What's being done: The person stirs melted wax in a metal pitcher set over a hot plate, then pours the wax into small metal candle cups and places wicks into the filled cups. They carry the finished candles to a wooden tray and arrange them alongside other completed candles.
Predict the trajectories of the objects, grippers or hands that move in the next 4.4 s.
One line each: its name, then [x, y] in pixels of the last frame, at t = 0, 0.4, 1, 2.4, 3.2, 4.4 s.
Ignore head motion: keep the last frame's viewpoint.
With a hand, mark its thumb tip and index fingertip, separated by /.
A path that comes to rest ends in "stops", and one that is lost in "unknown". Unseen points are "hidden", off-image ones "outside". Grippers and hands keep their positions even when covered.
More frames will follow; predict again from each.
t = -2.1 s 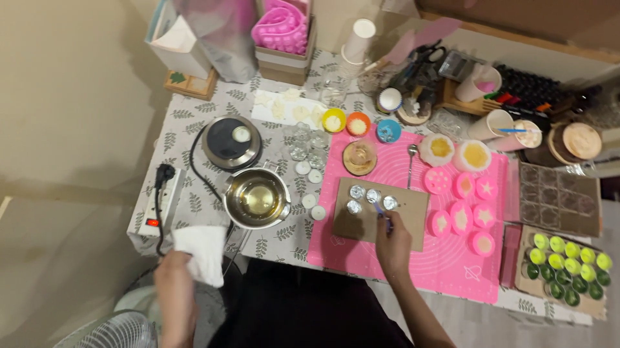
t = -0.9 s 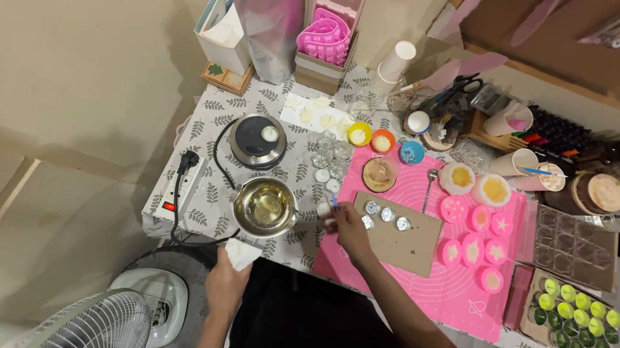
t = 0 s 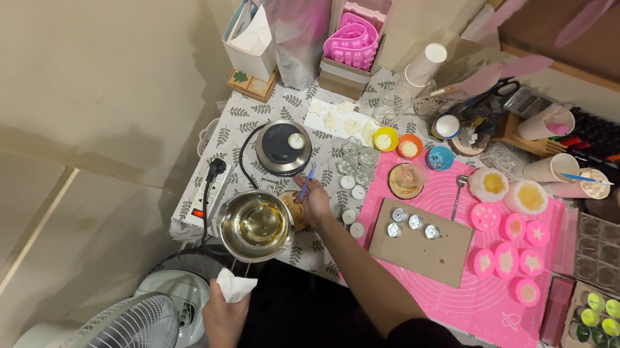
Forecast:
white paper tissue: [234, 285] [232, 284] [261, 268] [282, 248] [285, 220] [293, 161]
blue tweezers: [307, 183] [310, 184] [382, 199] [313, 216] [325, 216] [382, 219]
metal wax pitcher with long handle: [256, 226] [254, 224] [286, 218] [300, 209] stops
left hand: [249, 286]/[226, 286] [247, 285]/[224, 283] [269, 275]/[251, 268] [265, 243]/[269, 230] [273, 224]/[276, 219] [292, 166]/[286, 164]
right hand: [308, 181]/[304, 180] [311, 182]/[307, 181] [385, 209]/[377, 209] [299, 233]/[295, 225] [313, 223]/[305, 219] [368, 229]/[365, 223]

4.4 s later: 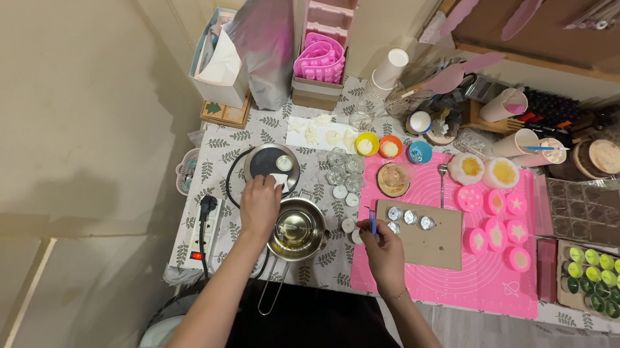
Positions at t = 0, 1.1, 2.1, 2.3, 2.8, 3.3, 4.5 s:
white paper tissue: [279, 181] [282, 179] [246, 207] [250, 207] [276, 179] [256, 174] [198, 212]
blue tweezers: [373, 221] [374, 222] [372, 221] [366, 220] [373, 227] [377, 228] [355, 204]
left hand: [278, 186]/[272, 184] [281, 186]/[279, 186] [239, 212]/[247, 199] [243, 213]/[249, 199] [274, 183]/[271, 183] [254, 177]/[251, 176] [188, 224]/[188, 216]
right hand: [362, 233]/[358, 228] [365, 233]/[360, 227] [365, 233]/[358, 230] [361, 232]/[356, 229] [367, 239]/[362, 236] [371, 238]/[365, 235] [358, 206]/[360, 201]

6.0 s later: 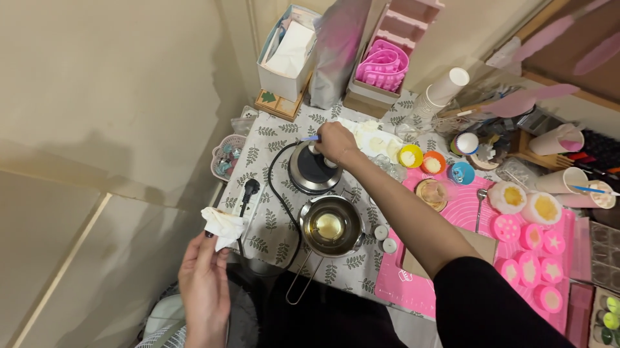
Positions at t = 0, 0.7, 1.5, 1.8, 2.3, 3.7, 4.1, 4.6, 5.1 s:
white paper tissue: [223, 226] [239, 222] [252, 218] [256, 216] [261, 218] [235, 226] [238, 219] [260, 206] [259, 211]
blue tweezers: [312, 138] [405, 225] [367, 204] [364, 206] [362, 209] [292, 156] [402, 231] [373, 251] [384, 245]
white tealight candle: [388, 206] [388, 206] [376, 199] [376, 200] [374, 201] [292, 159] [294, 164] stops
left hand: [209, 239]/[212, 230] [227, 232]/[229, 221] [240, 228]/[241, 217] [244, 226]/[245, 218] [248, 226]/[248, 218] [218, 236]/[223, 227] [225, 229]/[227, 221] [248, 214]/[249, 206] [246, 217]/[246, 211]
right hand: [320, 147]/[321, 142] [395, 228]/[402, 230] [377, 205]/[374, 201] [379, 205]/[376, 203] [377, 206]/[377, 204] [303, 158]/[304, 153] [398, 228]/[404, 231] [379, 254]/[383, 249] [382, 247]/[392, 244]

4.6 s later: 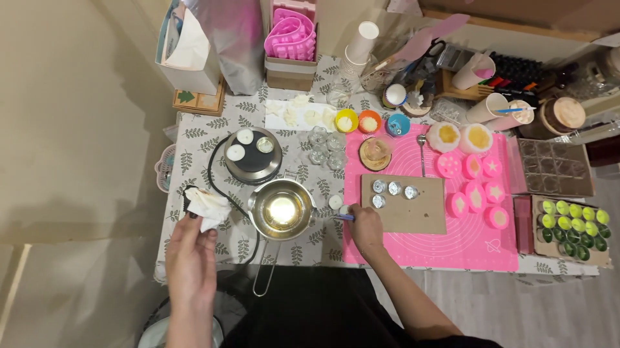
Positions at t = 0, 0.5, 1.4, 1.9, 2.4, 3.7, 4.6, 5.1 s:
white paper tissue: [207, 207] [208, 212] [191, 237] [204, 214] [241, 207] [478, 220] hidden hidden
blue tweezers: [343, 217] [350, 209] [261, 170] [351, 197] [357, 193] [515, 240] [449, 298] [519, 336]
white tealight candle: [347, 212] [353, 206] [263, 162] stops
left hand: [195, 219]/[195, 210] [195, 223]/[195, 215] [178, 253]/[178, 243] [192, 226]/[194, 219] [229, 218]/[230, 211] [447, 225]/[433, 207] [544, 277]/[536, 257] [593, 276]/[590, 272]
right hand: [349, 218]/[352, 213] [349, 211]/[357, 206] [263, 169]/[267, 165] [357, 195]/[351, 197] [364, 200]/[359, 197] [494, 230]/[492, 224] [450, 285]/[446, 288] [514, 328]/[507, 322]

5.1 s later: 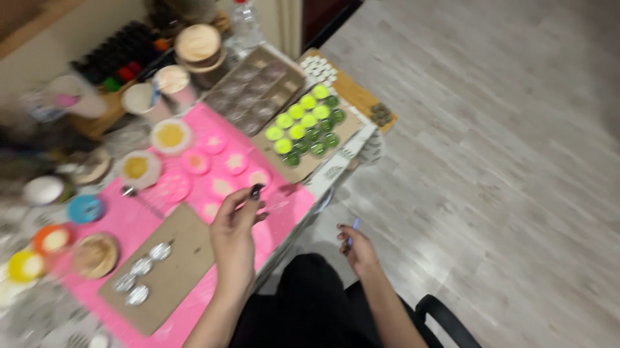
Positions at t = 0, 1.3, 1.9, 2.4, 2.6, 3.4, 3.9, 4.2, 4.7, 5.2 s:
blue tweezers: [352, 233] outside [128, 285] [150, 268] [140, 269] [117, 289] [110, 294] [112, 294] [139, 265] [112, 304]
small metal candle cup: [160, 252] [160, 252] [160, 252] [160, 252] [138, 261] [109, 267] [109, 267] [109, 267] [116, 265] [109, 265]
left hand: [251, 199]/[255, 191] outside outside outside outside outside outside outside outside outside
right hand: [343, 232]/[338, 231] outside [125, 301]/[127, 301] [167, 276]/[170, 268] [159, 270]/[160, 265] [123, 292]/[136, 288] [114, 297]/[128, 293] [117, 298]/[131, 293] [147, 268]/[160, 264] [119, 307]/[134, 300]

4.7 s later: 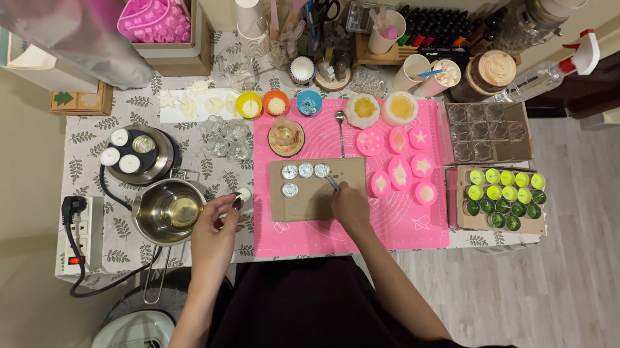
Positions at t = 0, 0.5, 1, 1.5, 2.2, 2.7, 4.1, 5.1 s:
blue tweezers: [332, 183] [306, 192] [323, 190] [348, 173] [344, 170] [268, 193] [242, 195] [363, 209]
small metal candle cup: [290, 189] [290, 189] [311, 186] [337, 170] stops
left hand: [235, 209]/[234, 197] [239, 209]/[237, 196] [240, 208]/[239, 197] [251, 203]/[250, 189] [202, 199]/[215, 201] [139, 218]/[126, 210] [73, 282]/[43, 260] [300, 232]/[298, 239]
right hand: [337, 191]/[341, 194] [311, 199]/[316, 202] [329, 199]/[332, 201] [352, 180]/[355, 184] [347, 175]/[350, 179] [276, 203]/[276, 199] [243, 206]/[249, 206] [408, 258]/[407, 254]

